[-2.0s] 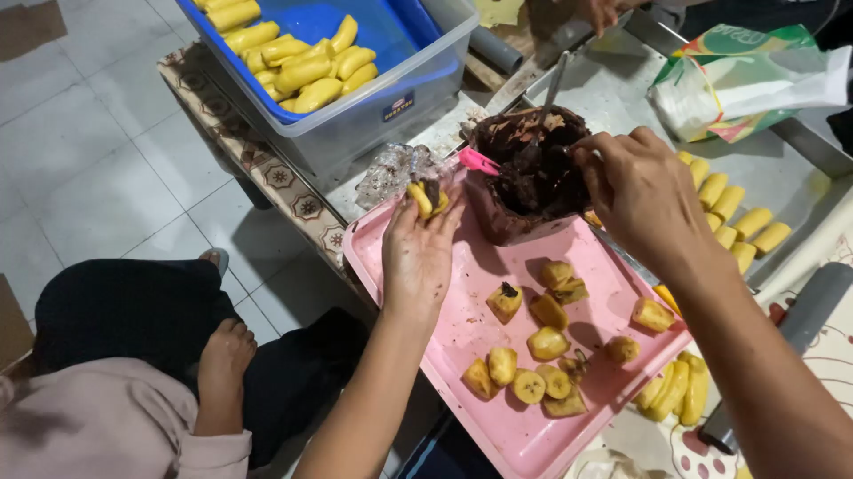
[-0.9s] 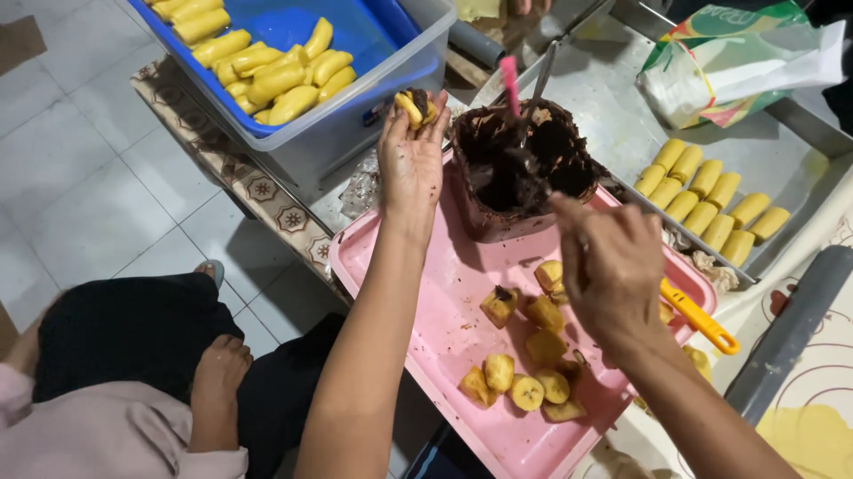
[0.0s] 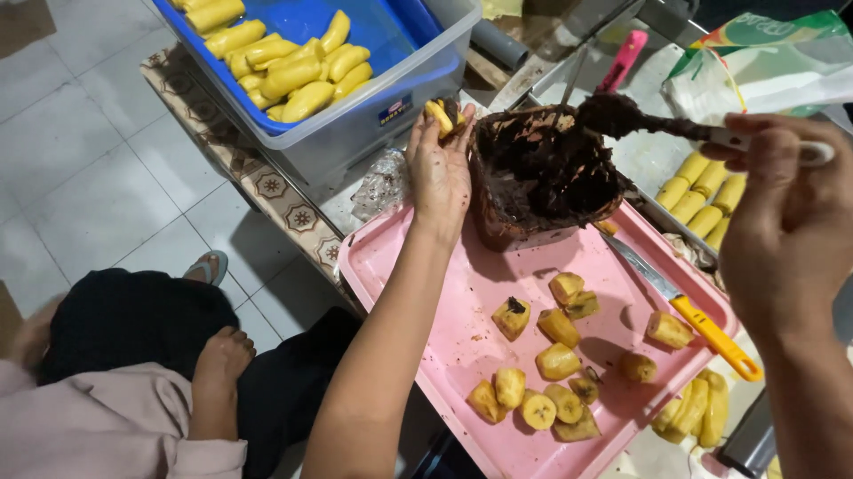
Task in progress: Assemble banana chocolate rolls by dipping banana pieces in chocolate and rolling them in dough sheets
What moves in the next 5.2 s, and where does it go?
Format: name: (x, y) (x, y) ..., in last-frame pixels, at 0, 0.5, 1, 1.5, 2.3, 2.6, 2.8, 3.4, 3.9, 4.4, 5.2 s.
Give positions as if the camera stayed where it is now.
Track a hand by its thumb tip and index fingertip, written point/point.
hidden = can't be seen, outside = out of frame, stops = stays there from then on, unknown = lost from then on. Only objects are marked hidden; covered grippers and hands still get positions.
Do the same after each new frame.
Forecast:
split banana piece with chocolate filling: (444, 116) (443, 117) (443, 120) (445, 117) (445, 121) (442, 122) (440, 124) (538, 259) (602, 383) (630, 461) outside
white-handled spoon: (693, 130) (564, 171) (563, 166) (589, 162) (574, 190) (600, 189) (621, 180) (722, 323) (736, 476) outside outside
left hand: (436, 119)/(437, 102) (435, 120)/(438, 103) (437, 125)/(439, 107) (441, 124)/(440, 104) (440, 129)/(438, 109) (438, 128)/(437, 110) (434, 131)/(430, 113) (511, 261)/(538, 246) (575, 371)/(614, 370) (602, 447)/(646, 448) outside
right hand: (768, 135)/(757, 127) (565, 171)/(563, 172) (582, 141)/(555, 164) (631, 129)/(596, 152) (607, 161)/(577, 183) (648, 164)/(609, 177) (713, 168)/(669, 171) (847, 426)/(817, 376) outside outside outside

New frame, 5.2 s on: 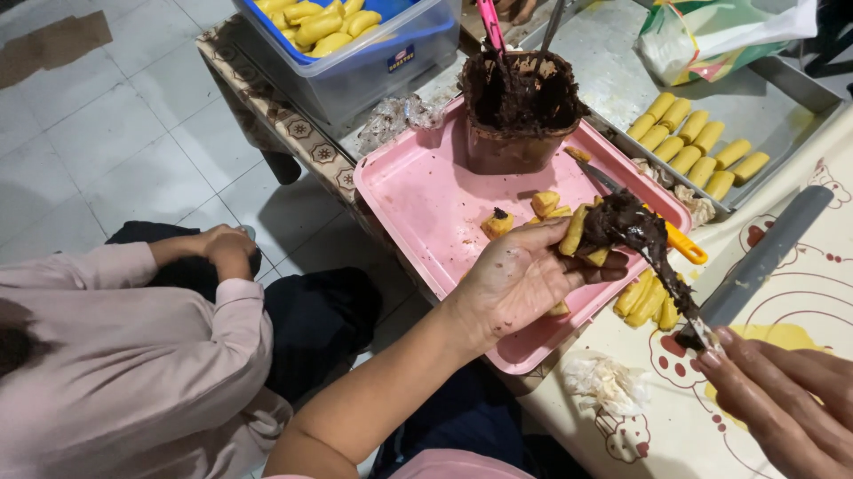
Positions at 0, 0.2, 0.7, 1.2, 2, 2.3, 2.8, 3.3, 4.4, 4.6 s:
split banana piece with chocolate filling: (586, 233) (583, 234) (585, 238) (590, 235) (573, 245) (571, 245) (574, 241) (581, 246) (572, 237) (573, 238)
white-handled spoon: (669, 279) (671, 276) (703, 262) (704, 262) (646, 324) (648, 332) (643, 350) hidden (699, 337) (700, 341)
left hand: (569, 228)/(603, 217) (566, 230)/(600, 221) (564, 238)/(604, 229) (571, 248)/(603, 230) (570, 261)/(588, 240) (565, 261)/(585, 238) (558, 264)/(576, 242) (560, 267)/(578, 235) (552, 265)/(566, 233) (551, 264)/(567, 234)
right hand: (718, 414)/(704, 363) (719, 419)/(703, 364) (830, 353)/(784, 315) (824, 330)/(776, 312) (672, 428)/(655, 399) (678, 438)/(664, 412) (696, 476)/(669, 448) unknown

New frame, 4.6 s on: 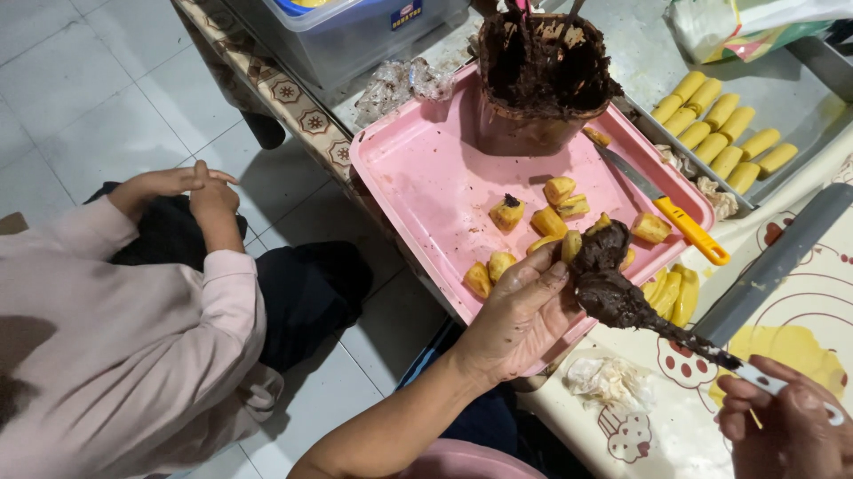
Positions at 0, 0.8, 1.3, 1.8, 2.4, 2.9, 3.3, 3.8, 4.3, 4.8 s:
split banana piece with chocolate filling: (593, 246) (601, 266) (597, 276) (589, 272) (595, 257) (592, 250) (587, 251) (632, 278) (779, 377) outside
white-handled spoon: (706, 350) (776, 327) (732, 321) (706, 334) (688, 347) (700, 315) (694, 341) (715, 378) outside outside
left hand: (566, 273)/(586, 241) (567, 285)/(588, 255) (573, 290)/(593, 269) (578, 289)/(594, 254) (586, 287)/(605, 246) (578, 274)/(597, 248) (578, 273)/(594, 251) (606, 295)/(629, 277) (740, 376)/(757, 365) outside
right hand: (799, 387)/(767, 365) outside/(851, 375) outside/(833, 373) (805, 403)/(777, 385) (726, 436)/(745, 443) (780, 377)/(768, 353) (771, 413)/(765, 387) outside/(802, 465) outside outside

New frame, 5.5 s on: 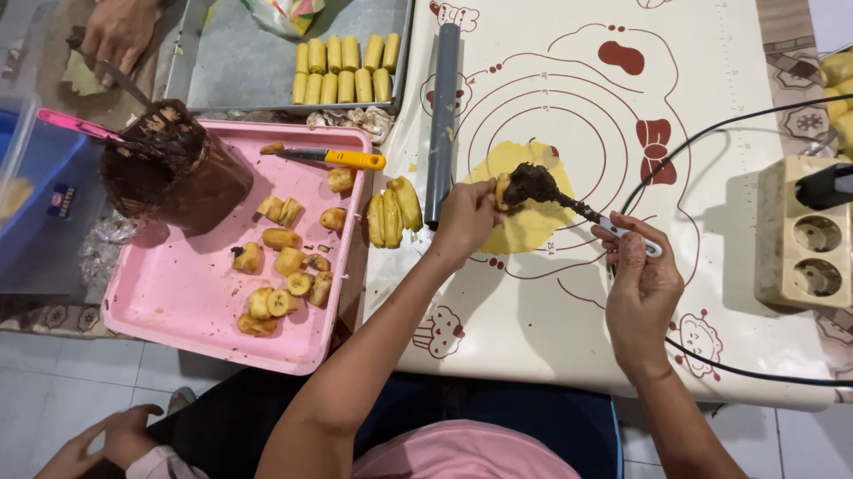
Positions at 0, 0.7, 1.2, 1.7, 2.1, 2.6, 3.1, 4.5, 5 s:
white-handled spoon: (584, 210) (587, 209) (577, 215) (579, 216) (587, 199) (584, 182) (560, 190) (553, 186) (563, 173)
metal spoon: (132, 90) (132, 90) (132, 90) (132, 90) (132, 90) (132, 90) hidden (125, 131) (242, 157)
left hand: (491, 197)/(493, 187) (491, 211)/(492, 193) (501, 217)/(489, 195) (504, 211)/(492, 195) (504, 211)/(493, 189) (505, 212)/(494, 190) (445, 216)/(437, 183) (72, 127)/(63, 127) (245, 201)/(236, 183)
right hand: (635, 233)/(618, 220) (646, 222)/(629, 213) (637, 230)/(619, 221) (639, 235)/(621, 224) (646, 207)/(629, 199) (646, 179)/(624, 175) (623, 191)/(601, 186) (587, 186)/(589, 179) (594, 161)/(593, 167)

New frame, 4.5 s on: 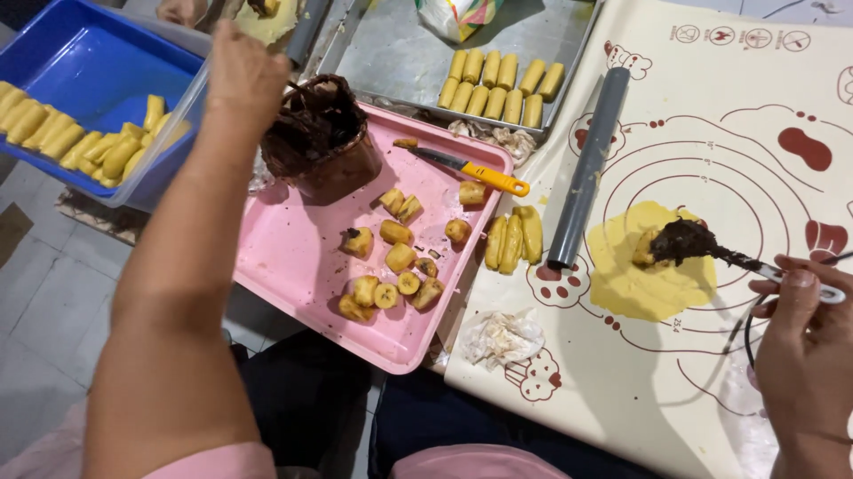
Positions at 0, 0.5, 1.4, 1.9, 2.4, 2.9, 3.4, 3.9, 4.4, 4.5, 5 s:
white-handled spoon: (746, 262) (769, 253) (781, 274) (789, 285) (788, 289) (795, 297) (799, 298) (811, 301) (798, 307) (800, 311) (778, 334)
metal spoon: (293, 89) (403, 144) (646, 265) (662, 270) (663, 269) (653, 271) (637, 256) (639, 261) (645, 259) stops
left hand: (262, 78)/(254, 75) (409, 188)/(406, 170) (612, 281)/(597, 289) (634, 288)/(620, 294) (637, 296)/(631, 294) (624, 302)/(623, 295) (609, 293)/(605, 292) (613, 289)/(608, 290) (621, 286)/(608, 311) (622, 285)/(607, 313) (628, 290)/(620, 321)
right hand: (798, 276)/(799, 267) (823, 252)/(812, 257) (833, 281)/(826, 279) (834, 296)/(821, 292) (837, 309)/(827, 303) outside/(850, 315) outside outside outside outside outside/(842, 370)

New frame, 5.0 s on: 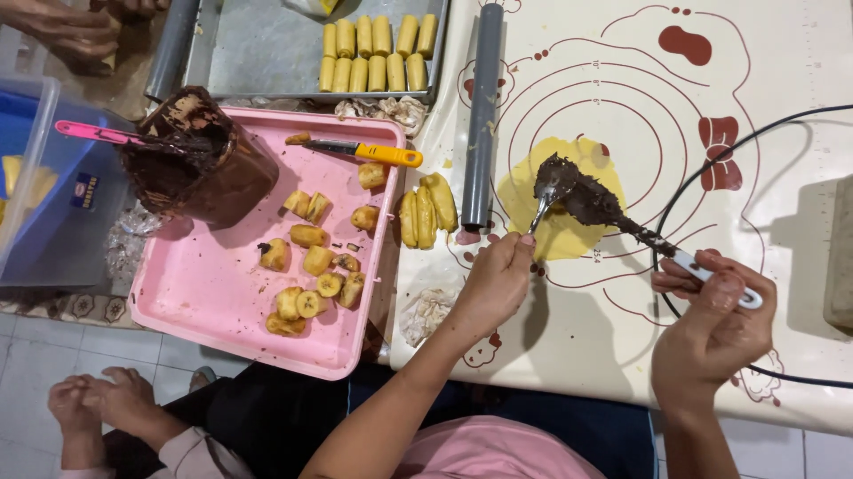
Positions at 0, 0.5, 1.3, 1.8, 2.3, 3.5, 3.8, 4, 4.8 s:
white-handled spoon: (660, 245) (670, 237) (699, 213) (690, 214) (708, 219) (685, 243) (671, 255) (658, 271) (697, 252)
left hand: (528, 239)/(530, 270) (530, 244)/(528, 278) (519, 247)/(514, 274) (510, 244)/(505, 271) (517, 244)/(511, 266) (521, 244)/(518, 269) (518, 248)/(517, 267) (520, 245)/(516, 269) (520, 248)/(511, 273)
right hand: (725, 271)/(720, 264) (734, 253)/(729, 250) (769, 237)/(766, 231) (748, 227)/(746, 222) (776, 244)/(773, 238) (743, 268)/(743, 260) (721, 287)/(728, 278) (695, 299)/(708, 288) (751, 287)/(758, 277)

